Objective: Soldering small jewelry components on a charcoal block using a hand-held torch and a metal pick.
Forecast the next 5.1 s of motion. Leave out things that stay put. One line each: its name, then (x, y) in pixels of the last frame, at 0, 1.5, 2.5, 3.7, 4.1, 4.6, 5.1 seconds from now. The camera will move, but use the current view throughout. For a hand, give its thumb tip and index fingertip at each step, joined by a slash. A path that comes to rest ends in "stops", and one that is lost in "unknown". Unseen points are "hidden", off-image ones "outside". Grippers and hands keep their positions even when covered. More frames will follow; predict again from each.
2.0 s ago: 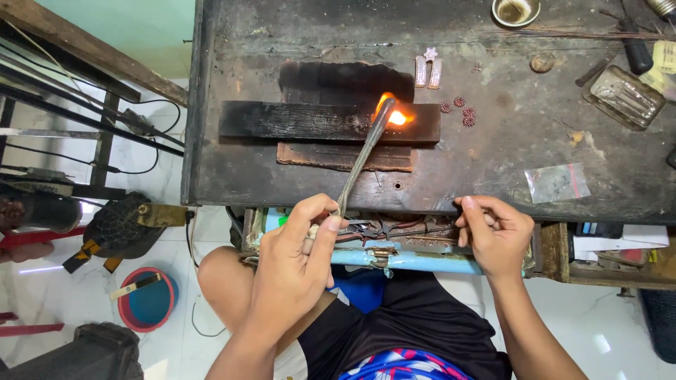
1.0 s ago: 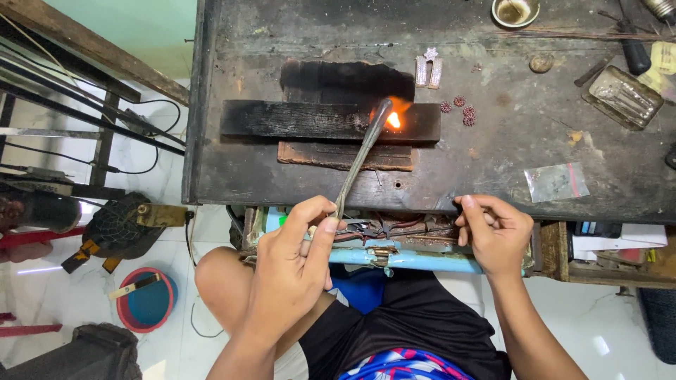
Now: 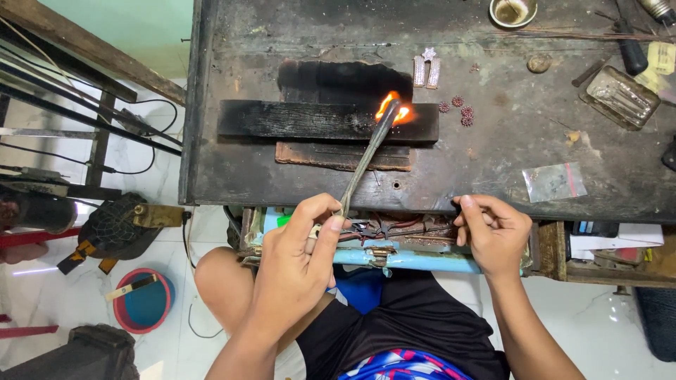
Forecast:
metal soldering torch: (362, 166) (366, 160) (359, 175) (354, 179) stops
left hand: (335, 224)/(338, 213) (338, 219)/(343, 207) (330, 233)/(337, 222) (325, 240)/(329, 230) stops

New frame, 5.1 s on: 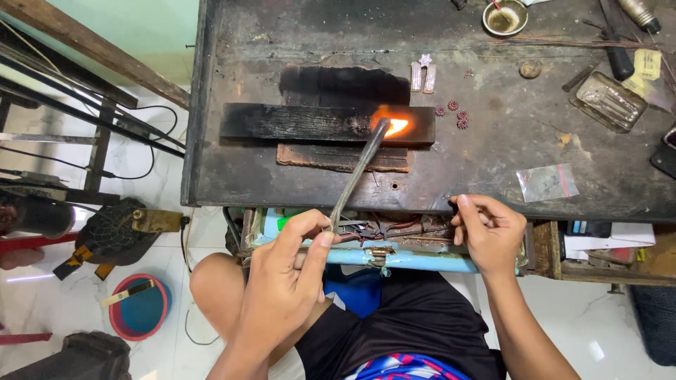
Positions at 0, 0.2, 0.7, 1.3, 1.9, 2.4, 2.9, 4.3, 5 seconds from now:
metal soldering torch: (353, 179) (354, 178) (353, 177) (358, 177) (355, 174) (359, 178) (358, 178) (367, 178) (355, 172)
left hand: (325, 239)/(329, 228) (325, 236)/(332, 225) (325, 236)/(330, 227) (329, 237)/(334, 228) (325, 236)/(330, 225) (331, 237)/(337, 227) (329, 238)/(336, 227) (337, 235)/(343, 226) (327, 232)/(332, 220)
right hand: (461, 198)/(452, 203) (461, 197)/(452, 203) (461, 198)/(452, 203) (462, 197)/(452, 203) (475, 197)/(463, 202) (472, 197)/(461, 201) (471, 197)/(460, 202) (470, 196)/(459, 201) (486, 201)/(473, 205)

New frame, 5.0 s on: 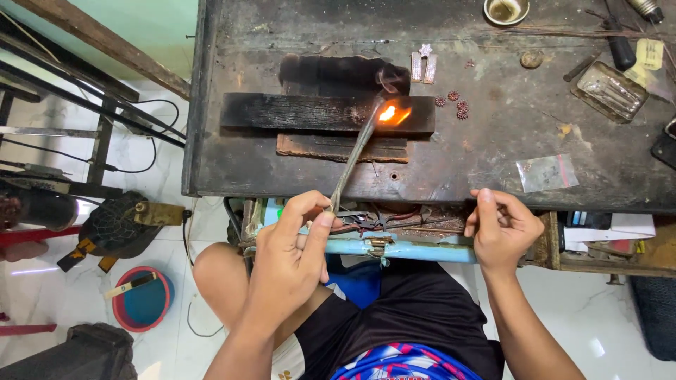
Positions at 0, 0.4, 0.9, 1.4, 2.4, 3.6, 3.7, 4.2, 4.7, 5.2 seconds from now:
metal soldering torch: (353, 160) (357, 162) (365, 161) (360, 156) (350, 164) (345, 162) (346, 161) (88, 205) hidden hidden
left hand: (325, 219)/(330, 208) (330, 221)/(335, 209) (335, 216)/(343, 206) (334, 212)/(337, 199) (323, 220)/(330, 207) (319, 216)/(324, 206) (318, 215)/(325, 205) (60, 205)/(53, 201) (181, 109)/(179, 112) (190, 114)/(180, 106)
right hand: (485, 191)/(472, 195) (484, 189)/(472, 195) (483, 189)/(472, 195) (483, 189)/(471, 195) (479, 188)/(470, 194) (476, 187)/(465, 193) (475, 187)/(465, 192) (472, 187)/(462, 191) stops

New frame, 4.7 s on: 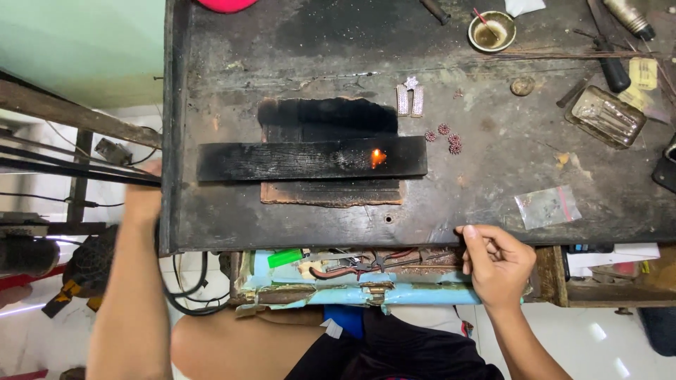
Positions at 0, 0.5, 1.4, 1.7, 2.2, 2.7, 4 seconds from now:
curved metal tweezers: hidden hidden (334, 256) (336, 258) (356, 240) (356, 211) (357, 196)
left hand: (155, 152)/(153, 155) (166, 156)/(154, 147) (327, 263)/(328, 252) (326, 274)/(328, 272) (345, 246)/(347, 241) (345, 224)/(347, 217) (343, 212)/(347, 204)

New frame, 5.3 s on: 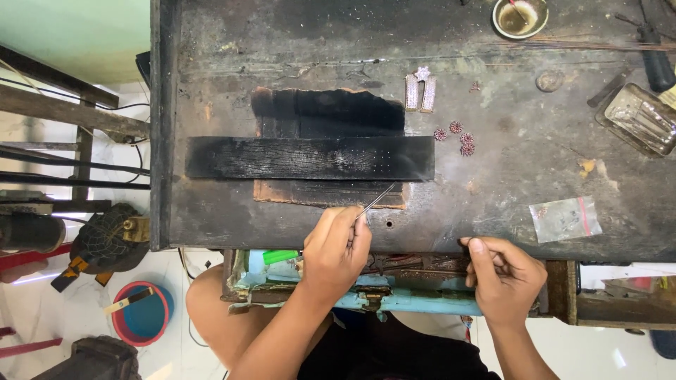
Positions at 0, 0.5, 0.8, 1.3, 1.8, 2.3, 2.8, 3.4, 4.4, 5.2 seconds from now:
metal soldering torch: hidden hidden hidden hidden hidden (111, 170) (246, 338) (407, 272) (409, 280) (330, 263)
curved metal tweezers: (371, 205) (364, 201) (363, 198) (365, 227) (376, 231) stops
green lighter: (280, 255) (280, 255) (280, 255) (280, 255) (280, 255) (280, 255) (280, 255) (285, 266) (303, 299) (280, 304)
left hand: (359, 218)/(362, 211) (347, 219)/(349, 211) (347, 215)/(349, 208) (357, 233)/(361, 231) (35, 222)/(32, 218) (125, 189)/(129, 188) (241, 360)/(267, 375) (288, 273)/(289, 260) (328, 302)/(309, 276) (296, 348)/(300, 314)
right hand: (477, 242)/(466, 243) (477, 241)/(465, 242) (477, 241)/(465, 244) (477, 240)/(466, 242) (480, 243)/(467, 246) (475, 254)/(463, 257) (276, 366)/(261, 312) (389, 356)/(405, 308) (374, 362)/(414, 308) (529, 283)/(553, 257)

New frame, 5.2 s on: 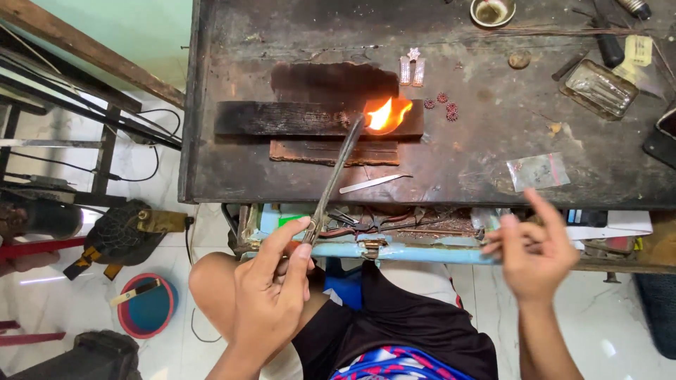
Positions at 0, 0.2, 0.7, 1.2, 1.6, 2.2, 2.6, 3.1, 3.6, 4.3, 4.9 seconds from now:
metal soldering torch: (334, 182) (337, 179) (344, 180) (343, 177) (345, 177) (344, 176) (344, 174) (347, 175) (346, 175) (354, 175) (356, 173)
left hand: (304, 251)/(308, 223) (307, 250)/(312, 221) (311, 248)/(316, 220) (310, 247)/(315, 218) (309, 247)/(316, 220) (309, 246)/(316, 219) (309, 245)/(316, 218) (310, 246)/(318, 219) (308, 246)/(317, 219) (315, 244)/(325, 217) (317, 244)/(327, 215)
right hand: (504, 218)/(523, 193) (526, 204)/(539, 188) (518, 205)/(526, 195) stops

